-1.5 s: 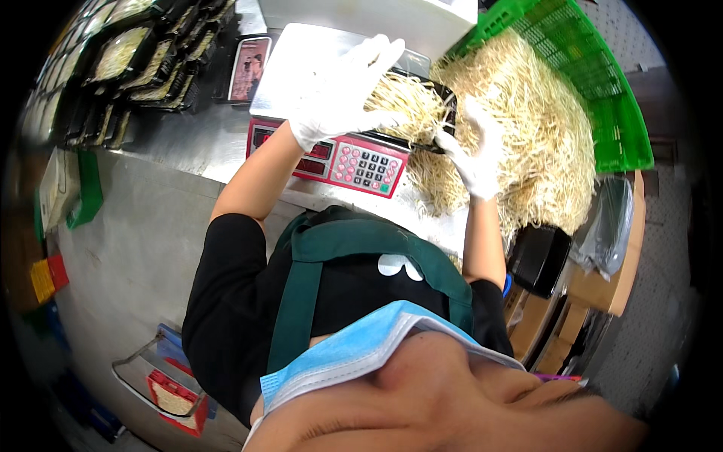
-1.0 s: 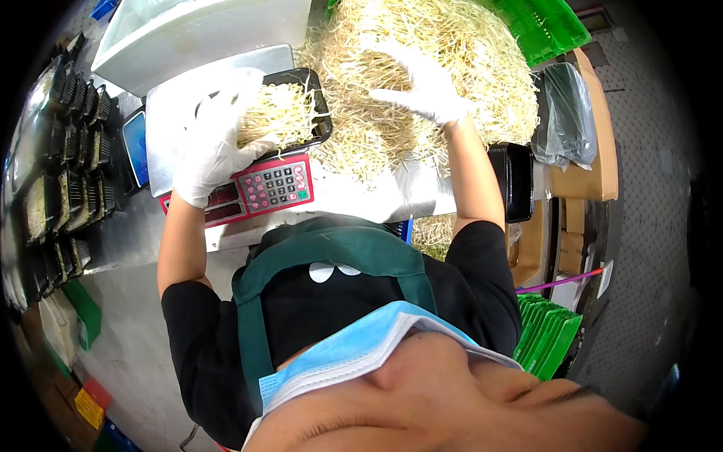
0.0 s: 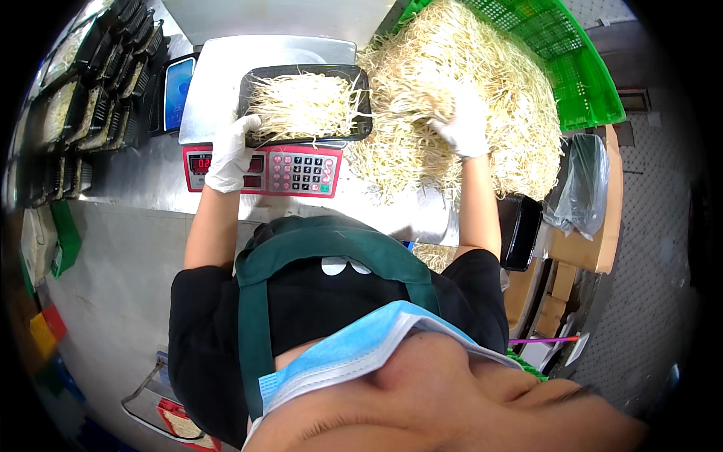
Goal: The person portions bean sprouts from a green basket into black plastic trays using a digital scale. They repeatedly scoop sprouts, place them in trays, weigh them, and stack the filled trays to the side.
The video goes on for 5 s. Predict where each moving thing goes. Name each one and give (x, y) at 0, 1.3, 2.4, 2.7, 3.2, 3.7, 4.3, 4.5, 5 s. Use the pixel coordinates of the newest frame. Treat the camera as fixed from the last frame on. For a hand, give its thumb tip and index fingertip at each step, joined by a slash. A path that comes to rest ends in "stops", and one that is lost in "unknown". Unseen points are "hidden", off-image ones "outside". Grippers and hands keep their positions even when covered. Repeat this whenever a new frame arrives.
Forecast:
black plastic tray: (305, 105) (320, 102) (314, 105) (310, 107) (311, 93) (264, 121) (292, 105) (286, 109) (294, 102)
left hand: (255, 119)/(255, 94) (324, 121)/(314, 57) (330, 125)/(332, 60) (264, 132)/(252, 71) (322, 120)/(331, 79) (274, 143)/(269, 83) (301, 123)/(288, 53) (227, 121)/(208, 64) (315, 125)/(306, 67)
right hand: (435, 116)/(447, 74) (373, 122)/(357, 64) (412, 160)/(431, 128) (414, 162)/(438, 119) (298, 96)/(313, 87) (307, 75)/(297, 57) (406, 114)/(407, 94) (443, 145)/(452, 115) (297, 119)/(306, 70)

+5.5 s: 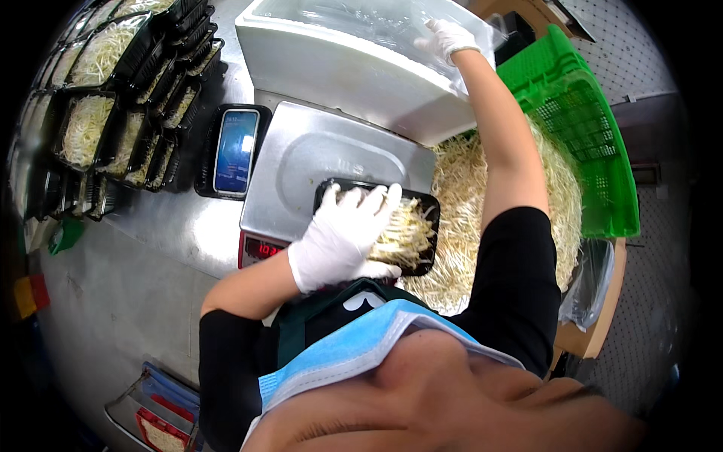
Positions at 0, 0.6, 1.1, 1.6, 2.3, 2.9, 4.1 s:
black plastic tray: (376, 226) (381, 225) (386, 270) (368, 206) (363, 200) (361, 206) hidden
clear plastic lid: hidden hidden (417, 244) (368, 204) (363, 198) (361, 204) hidden
left hand: (390, 268)/(397, 188) (392, 249)/(404, 177) (381, 276)/(395, 241) (332, 164)/(334, 154) (329, 149)/(328, 118) (312, 216)/(328, 225) (380, 200)/(376, 150)
right hand: (418, 37)/(428, 28) (534, 25)/(534, 16) (448, 273)/(473, 223) (425, 176)/(417, 180) (373, 189)/(398, 147) (369, 173)/(395, 162) (526, 315)/(530, 320)

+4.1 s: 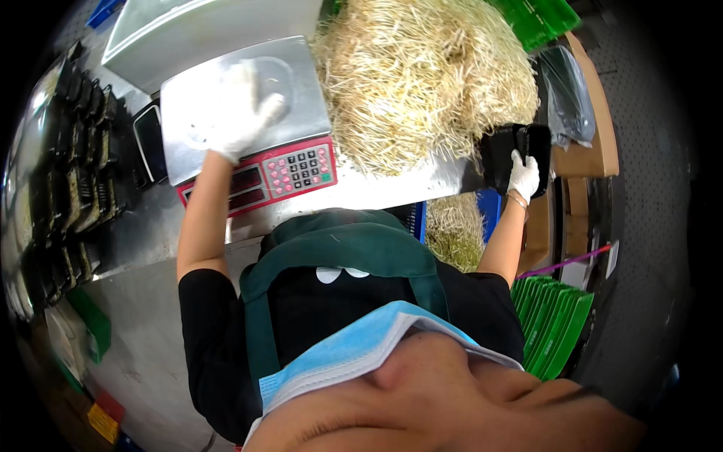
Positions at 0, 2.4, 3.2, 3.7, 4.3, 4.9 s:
black plastic tray: (526, 158) (271, 121) (271, 108) (287, 101) stops
left hand: (277, 99)/(250, 65) (224, 145)/(217, 124) (227, 135)/(217, 110) (235, 109)/(229, 87) (315, 120)/(283, 66) (307, 120)/(286, 60)
right hand: (516, 151)/(524, 156) (386, 46)/(382, 1) (378, 63)/(376, 25) (282, 112)/(258, 75) (347, 99)/(314, 60) (415, 63)/(394, 29)

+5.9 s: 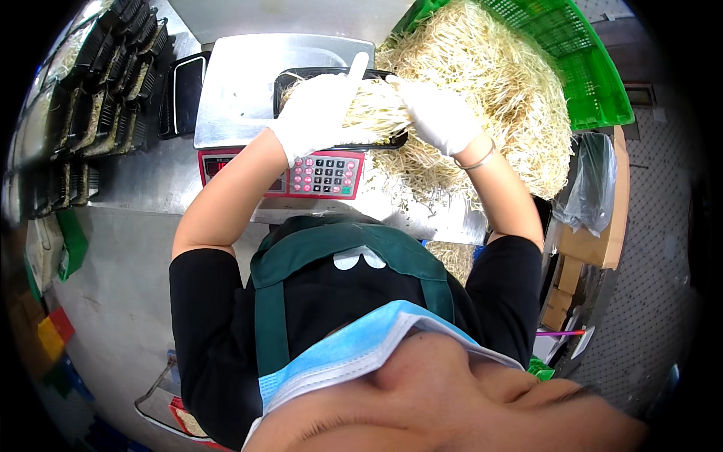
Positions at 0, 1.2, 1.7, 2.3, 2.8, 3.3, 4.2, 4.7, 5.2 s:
black plastic tray: (341, 108) (334, 110) (337, 111) (330, 117) (328, 107) (326, 105) (326, 109) (318, 107) (323, 111)
left hand: (369, 130)/(361, 57) (358, 126)/(354, 71) (351, 134)/(354, 70) (278, 120)/(266, 82) (351, 136)/(351, 75) (344, 129)/(349, 68) (239, 91)/(224, 50) (344, 129)/(337, 75) (350, 137)/(339, 77)
right hand: (414, 100)/(400, 82) (390, 108)/(375, 67) (487, 146)/(488, 114) (506, 173)/(512, 150) (350, 117)/(351, 75) (378, 131)/(374, 93) (547, 227)/(550, 229) (347, 63)/(353, 36) outside

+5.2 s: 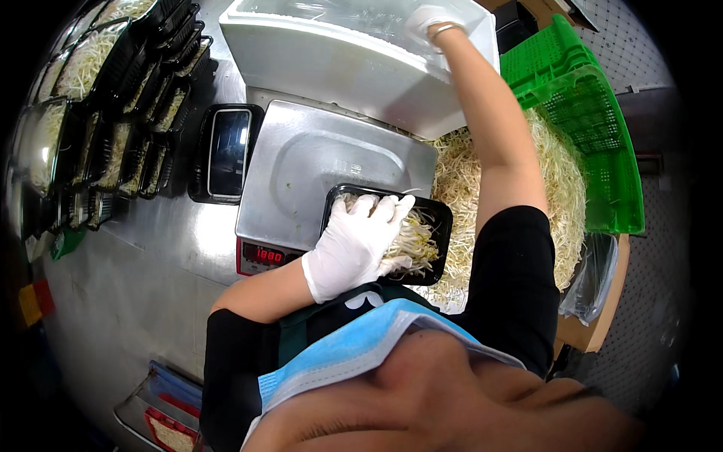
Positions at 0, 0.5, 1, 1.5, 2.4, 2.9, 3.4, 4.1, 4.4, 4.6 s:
black plastic tray: (386, 234) (387, 242) (387, 242) (387, 242) (374, 205) (377, 205) (382, 204) (374, 211) (266, 227) (143, 236)
clear plastic lid: hidden (387, 229) (404, 344) (285, 243) (373, 202) (376, 202) (381, 201) (374, 209) (266, 224) (142, 234)
clear plastic lid: hidden (394, 235) (408, 343) hidden hidden hidden hidden hidden hidden hidden
left hand: (404, 261)/(408, 198) (372, 296)/(338, 188) (397, 314)/(414, 289) (215, 251)/(225, 221) (334, 163)/(338, 153) (334, 219)/(328, 209) (390, 193)/(394, 147) (293, 200)/(296, 187) (235, 248)/(243, 231) (130, 240)/(136, 237)
right hand: (412, 29)/(425, 29) (479, 251)/(460, 230) (440, 317)/(444, 307) (510, 104)/(536, 94) (427, 172)/(420, 177) (429, 173)/(421, 176) (418, 148)/(421, 152) (423, 223)/(420, 205) (363, 285)/(382, 237) (503, 267)/(520, 254)

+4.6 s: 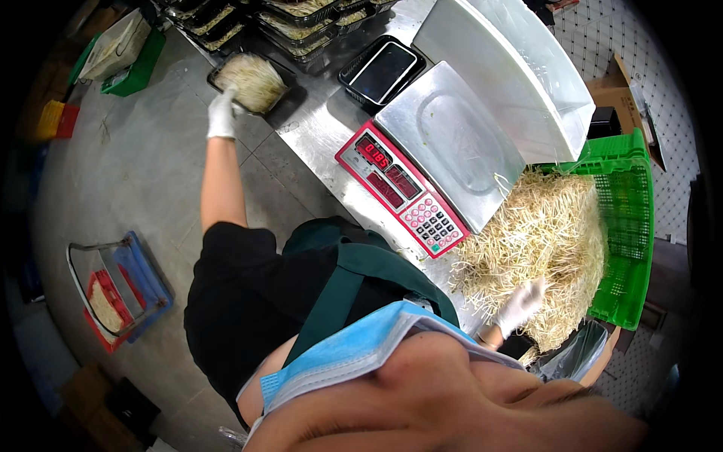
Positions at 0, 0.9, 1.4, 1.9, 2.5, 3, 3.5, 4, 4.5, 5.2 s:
black plastic tray: (252, 82) (270, 59) stops
black plastic tray: hidden (516, 373) (487, 197) (469, 169) (463, 165) (458, 174) (498, 213) (487, 192) (489, 201) (483, 200)
clear plastic lid: (252, 81) (269, 56) stops
small clump of bean sprouts: (522, 368) (530, 373) (482, 188) (462, 167) (455, 166) (450, 173) (489, 213) hidden hidden hidden
handful of bean sprouts: hidden hidden hidden hidden (521, 229) (537, 250) (544, 228) (493, 185) (501, 210) (491, 208)
left hand: (243, 74)/(248, 78) (502, 251)/(522, 225) (487, 172)/(494, 149) (442, 130)/(447, 128) (430, 137)/(437, 126) (429, 144)/(437, 130) (498, 192)/(497, 163) (491, 178)/(490, 137) (486, 218)/(506, 174) (472, 222)/(499, 173)
right hand: (524, 291)/(540, 289) (513, 367)/(516, 371) (499, 240)/(540, 224) (486, 245)/(525, 218) (499, 236)/(530, 207) (532, 257)/(563, 248) (531, 232)/(580, 236) (468, 186)/(486, 162) (506, 238)/(529, 196) (518, 273)/(544, 246)

